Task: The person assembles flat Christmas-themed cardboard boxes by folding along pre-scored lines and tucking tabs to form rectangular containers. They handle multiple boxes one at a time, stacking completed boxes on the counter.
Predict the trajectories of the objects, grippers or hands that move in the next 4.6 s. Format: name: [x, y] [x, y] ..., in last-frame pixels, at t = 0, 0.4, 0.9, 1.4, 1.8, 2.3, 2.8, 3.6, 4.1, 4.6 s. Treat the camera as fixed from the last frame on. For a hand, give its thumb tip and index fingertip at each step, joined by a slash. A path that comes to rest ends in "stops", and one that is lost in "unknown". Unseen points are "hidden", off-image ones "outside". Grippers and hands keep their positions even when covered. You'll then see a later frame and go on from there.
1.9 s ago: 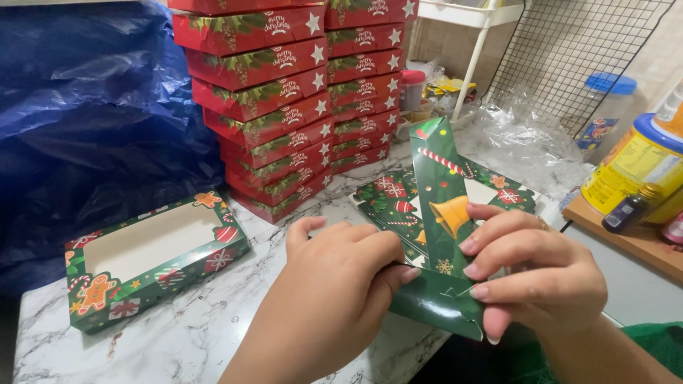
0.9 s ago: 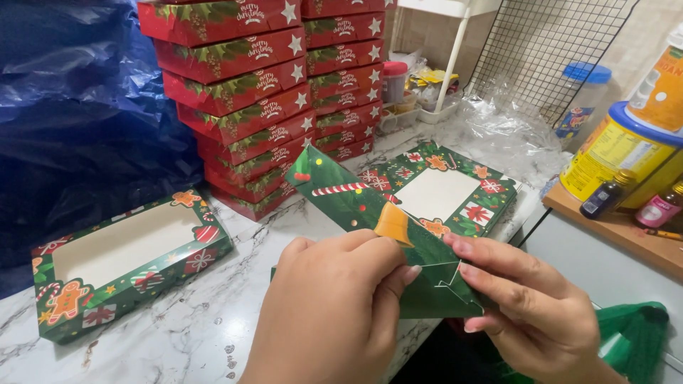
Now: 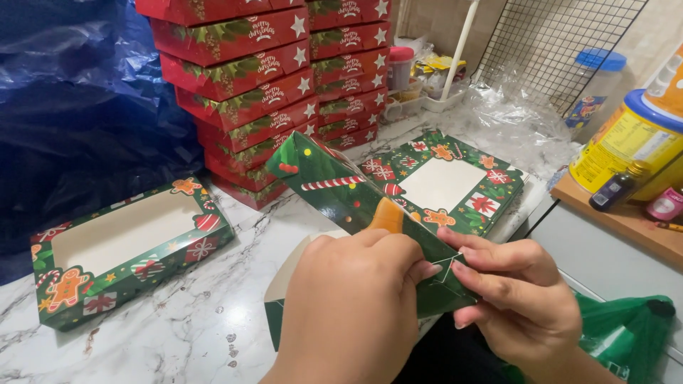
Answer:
green Christmas window box: [368, 224] [362, 225] [359, 228] [353, 224] [359, 219] [369, 217] [332, 247] [348, 243] [377, 249] [413, 267]
left hand: [422, 259]/[412, 282] [426, 264]/[419, 285] [411, 268]/[411, 288] [408, 269]/[411, 287] [408, 273]/[415, 265] [403, 296]/[427, 276] [376, 325]/[391, 293] [343, 329]/[351, 343] [344, 311]/[356, 323] [379, 327]/[383, 349]
right hand: [460, 319]/[463, 270] [463, 310]/[463, 271] [454, 328]/[461, 274] [454, 328]/[461, 274] [442, 276]/[456, 226] [410, 328]/[425, 278] [401, 296]/[410, 260] [403, 302]/[396, 278] [445, 317]/[448, 298] [445, 370]/[477, 297]

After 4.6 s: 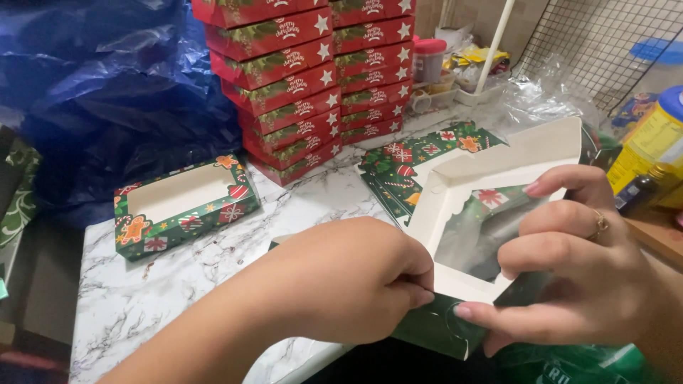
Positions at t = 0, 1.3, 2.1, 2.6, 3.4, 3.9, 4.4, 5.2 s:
green Christmas window box: [443, 245] [404, 233] [374, 237] [359, 255] [386, 289] [379, 276] [359, 211] [372, 223]
left hand: [404, 291]/[407, 312] [398, 319]/[391, 324] [376, 307]/[369, 265] [269, 247]/[279, 252] [281, 305]/[289, 243] [284, 302]/[287, 235] [291, 250]/[266, 224] [322, 278]/[282, 211]
right hand: [465, 343]/[502, 280] [409, 319]/[417, 306] [461, 242]/[453, 223] [449, 227]/[435, 222] [460, 297]/[444, 249] [446, 294]/[443, 239] [432, 221]/[462, 167] [466, 226]/[474, 205]

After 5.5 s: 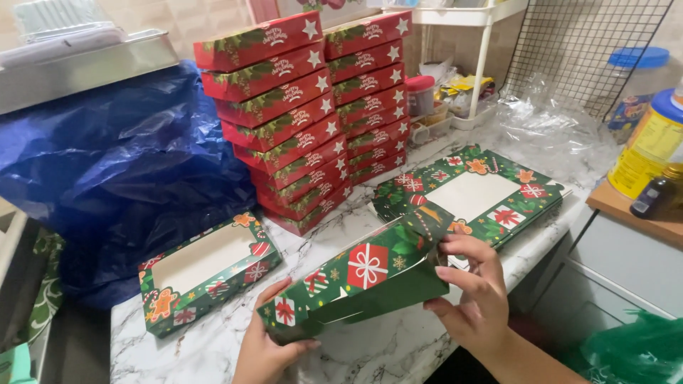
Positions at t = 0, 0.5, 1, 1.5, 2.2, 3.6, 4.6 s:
green Christmas window box: [357, 277] [356, 286] [347, 290] [345, 326] [247, 289] [154, 288] [154, 288]
flat green Christmas box blank: [471, 194] [471, 194] [471, 194] [471, 194] [471, 194] [370, 325] [390, 315]
left hand: [318, 343]/[286, 281] [314, 346]/[285, 286] [285, 360]/[262, 294] [277, 356]/[255, 306] [198, 353]/[182, 326] outside outside
right hand: [433, 304]/[439, 272] [443, 299]/[438, 286] [446, 258]/[461, 229] [444, 279]/[430, 245] [432, 295]/[419, 259] outside [492, 346]/[493, 330]

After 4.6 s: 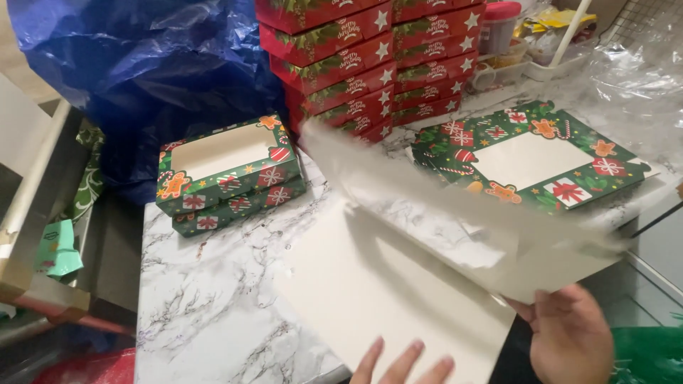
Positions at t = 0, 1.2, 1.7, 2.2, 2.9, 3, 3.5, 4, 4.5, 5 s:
flat green Christmas box blank: [427, 256] [430, 231] [409, 229] [414, 216] [432, 220] [430, 226] [419, 251] [368, 234] [321, 230] [337, 225]
left hand: outside/[459, 367] [368, 340]/[381, 320] [398, 344]/[376, 293] [396, 348]/[375, 286] [373, 369]/[372, 305] [382, 338]/[390, 331] outside/[400, 382] [409, 378]/[391, 350] [338, 347]/[349, 329] [317, 320]/[333, 303]
right hand: [548, 304]/[552, 288] [434, 310]/[418, 305] [413, 353]/[401, 285] [403, 364]/[393, 282] [514, 297]/[506, 298] [524, 303]/[514, 303] [543, 211]/[566, 175] [438, 171]/[459, 124] [416, 331]/[404, 316] [414, 288]/[399, 291]

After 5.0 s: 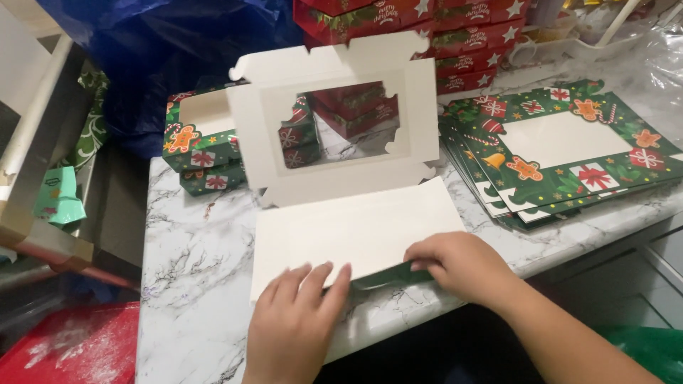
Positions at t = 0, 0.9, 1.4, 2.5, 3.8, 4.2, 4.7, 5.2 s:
flat green Christmas box blank: [350, 194] [371, 180] [347, 203] [279, 260] [286, 277] [274, 266] [282, 275] [305, 259]
left hand: [326, 286]/[345, 270] [362, 293]/[361, 250] [344, 378]/[349, 302] [353, 341]/[375, 317] [395, 358]/[391, 317] [379, 327]/[379, 304] [387, 347]/[387, 312] [153, 360]/[212, 329]
right hand: [424, 264]/[408, 265] [383, 311]/[374, 244] [453, 280]/[448, 282] [414, 314]/[395, 292] [364, 235]/[354, 190] [296, 206]/[291, 158] [305, 262]/[306, 205] [368, 259]/[368, 215]

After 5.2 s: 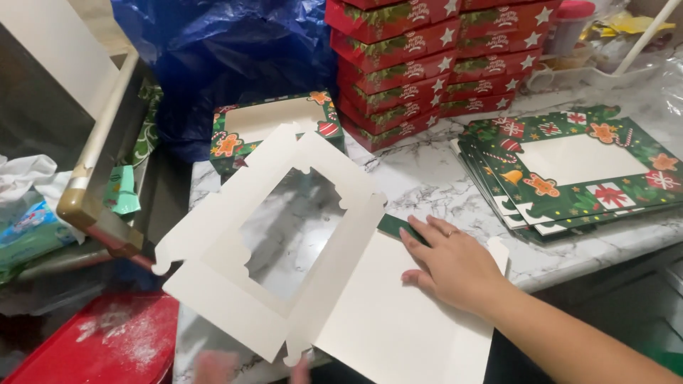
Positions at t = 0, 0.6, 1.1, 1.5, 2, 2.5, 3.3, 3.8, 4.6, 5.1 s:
flat green Christmas box blank: [341, 272] [349, 240] [381, 263] [384, 255] [384, 234] [374, 223] [393, 258] [380, 314] [383, 307] [375, 257]
left hand: [198, 358]/[251, 333] [283, 289]/[276, 269] [307, 268]/[269, 236] [311, 285]/[253, 228] [332, 299]/[321, 276] [433, 348]/[414, 330] [296, 292]/[253, 238] [282, 367]/[287, 357] outside/[306, 343] [303, 331]/[313, 314]
right hand: [403, 276]/[404, 232] [455, 221]/[457, 181] [457, 277]/[489, 191] [462, 260]/[457, 220] [382, 303]/[386, 239] [434, 316]/[400, 294] [481, 323]/[464, 306] [468, 323]/[462, 325] [478, 321]/[466, 319] [475, 290]/[478, 287]

